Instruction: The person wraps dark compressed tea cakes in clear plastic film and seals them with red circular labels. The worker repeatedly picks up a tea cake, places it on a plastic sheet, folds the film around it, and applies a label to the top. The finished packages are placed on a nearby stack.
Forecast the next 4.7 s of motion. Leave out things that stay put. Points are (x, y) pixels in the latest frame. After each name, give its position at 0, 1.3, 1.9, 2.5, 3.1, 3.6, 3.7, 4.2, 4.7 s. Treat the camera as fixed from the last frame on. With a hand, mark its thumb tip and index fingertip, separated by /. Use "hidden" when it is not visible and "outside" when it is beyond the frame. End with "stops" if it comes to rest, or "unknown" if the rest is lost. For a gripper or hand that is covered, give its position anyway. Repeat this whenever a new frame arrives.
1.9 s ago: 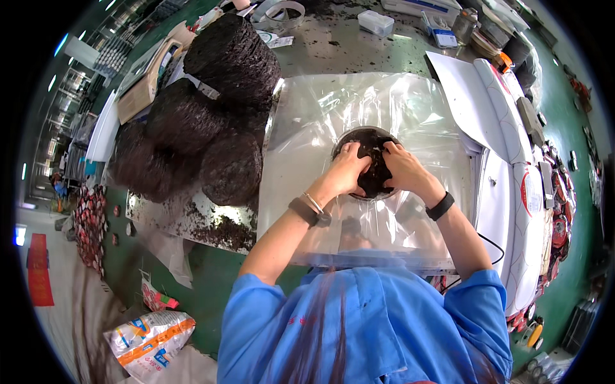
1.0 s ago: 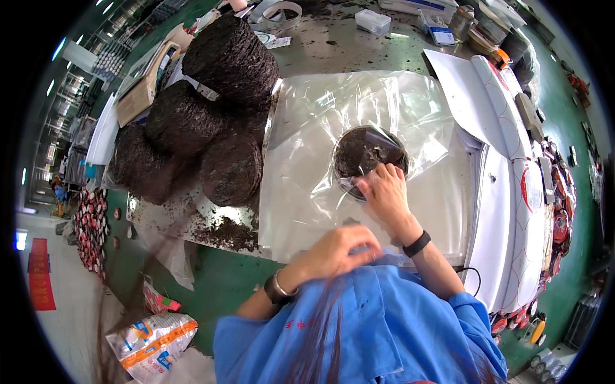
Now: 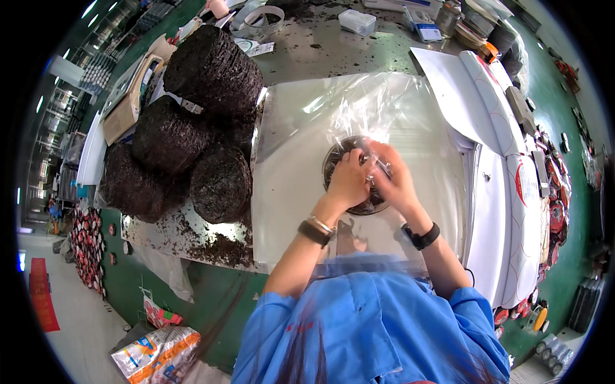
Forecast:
dark round tea cake: (359, 175) (365, 178) (368, 178) (362, 178) (362, 178) (360, 174) (363, 175) (380, 178) (375, 136)
clear plastic film sheet: (361, 163) (369, 176) (372, 176) (365, 177) (362, 178) (360, 174) (363, 175) (381, 178) (376, 135)
white round label with red rim: (526, 182) (526, 182) (527, 182) (513, 175) (362, 169) (360, 169) (363, 168) hidden hidden
left hand: (366, 181)/(377, 158) (356, 172)/(357, 160) (355, 172)/(353, 167) (355, 174)/(354, 163) (363, 166)/(357, 151) (330, 168)/(317, 157) (324, 161)/(323, 152) (338, 174)/(328, 154) (307, 163)/(303, 161)
right hand: (373, 168)/(370, 147) (470, 162)/(487, 152) (512, 185)/(516, 189) (502, 178)/(505, 186) (375, 176)/(367, 156) (334, 187)/(334, 158) (330, 194)/(337, 156) (414, 149)/(405, 136) (477, 71)/(486, 69)

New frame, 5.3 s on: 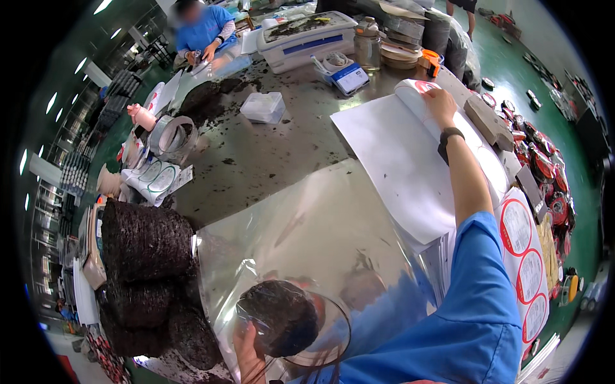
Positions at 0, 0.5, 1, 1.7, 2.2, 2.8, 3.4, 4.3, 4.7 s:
dark round tea cake: (279, 318) (266, 317) (275, 309) (602, 213) hidden hidden hidden hidden hidden
clear plastic film sheet: (279, 318) (266, 317) (275, 309) (602, 213) hidden hidden hidden hidden hidden
red round picture label: (427, 89) (423, 40) (266, 320) hidden hidden hidden hidden hidden hidden
stack of red label sheets: (415, 156) (415, 156) (415, 156) (415, 156) (415, 156) (424, 141) (436, 149) (416, 152) (412, 156)
flat paper-wrapped block: hidden hidden hidden hidden hidden hidden hidden (448, 131) (432, 137)
left hand: (251, 325)/(246, 313) (252, 316)/(251, 305) (253, 313)/(256, 303) (287, 357)/(298, 341) (397, 358)/(402, 349) (396, 319)/(397, 310) (439, 204)/(434, 197) (418, 156)/(412, 159) (420, 168)/(419, 166)
right hand: (423, 94)/(425, 94) (429, 76)/(425, 59) (296, 331)/(279, 319) (525, 310)/(535, 294) outside/(462, 365) (487, 161)/(492, 156) (497, 141)/(493, 143) (442, 158)/(458, 129) (434, 168)/(446, 134)

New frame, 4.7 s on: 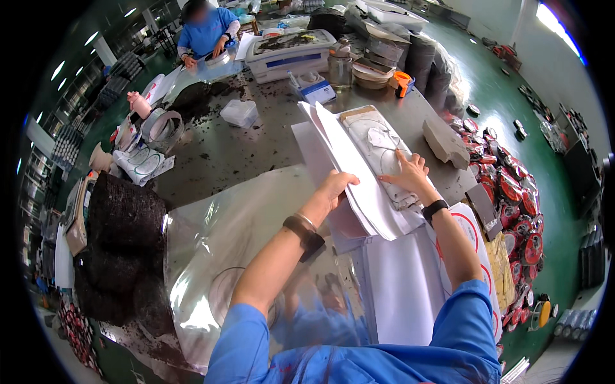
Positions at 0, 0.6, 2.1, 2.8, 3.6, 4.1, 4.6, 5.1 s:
metal ring mold: (242, 299) (242, 299) (242, 299) (242, 299) (242, 299) (254, 334) (227, 293) (227, 293)
gray stone slab: (445, 143) (444, 141) (423, 123) (434, 136) stops
clear plastic film sheet: hidden hidden (268, 260) (268, 260) (273, 266) (273, 264) (252, 279) (247, 278)
left hand: (359, 179)/(361, 177) (411, 184)/(395, 152) (276, 305)/(272, 287) (247, 335)/(217, 307) (256, 336)/(224, 310) (257, 376)/(250, 368) outside/(272, 373) (176, 317)/(162, 307)
right hand: (381, 182)/(399, 152) (425, 143)/(421, 150) (424, 151)/(440, 136) (319, 356)/(306, 334) (326, 340)/(326, 337) (296, 301)/(298, 298) (287, 339)/(281, 335) (308, 338)/(301, 330)

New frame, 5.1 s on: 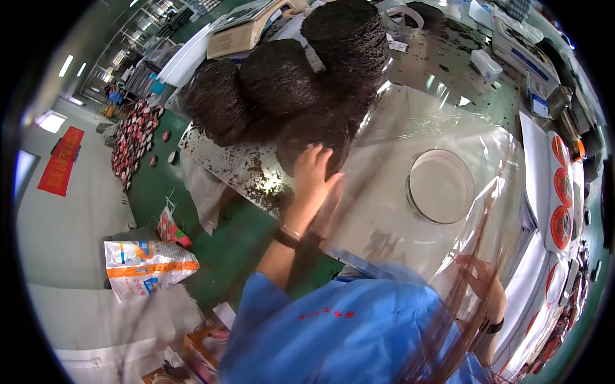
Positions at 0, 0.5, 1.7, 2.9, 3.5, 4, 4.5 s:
clear plastic film sheet: (428, 187) (426, 190) (440, 191) (440, 191) (455, 179) (453, 184) (447, 191)
dark round tea cake: (311, 146) (312, 146) (438, 185) (443, 187) (443, 195) (439, 200) (439, 202)
left hand: (341, 172)/(333, 154) (296, 153)/(299, 149) (424, 209)/(436, 190) (349, 188)/(347, 169) (449, 186)/(426, 144) (440, 203)/(463, 178) (450, 185)/(455, 167)
right hand: (461, 271)/(460, 261) (460, 264)/(459, 249) (447, 216)/(451, 191) (444, 277)/(454, 260) (432, 207)/(436, 220) (475, 203)/(491, 189) (441, 203)/(458, 195)

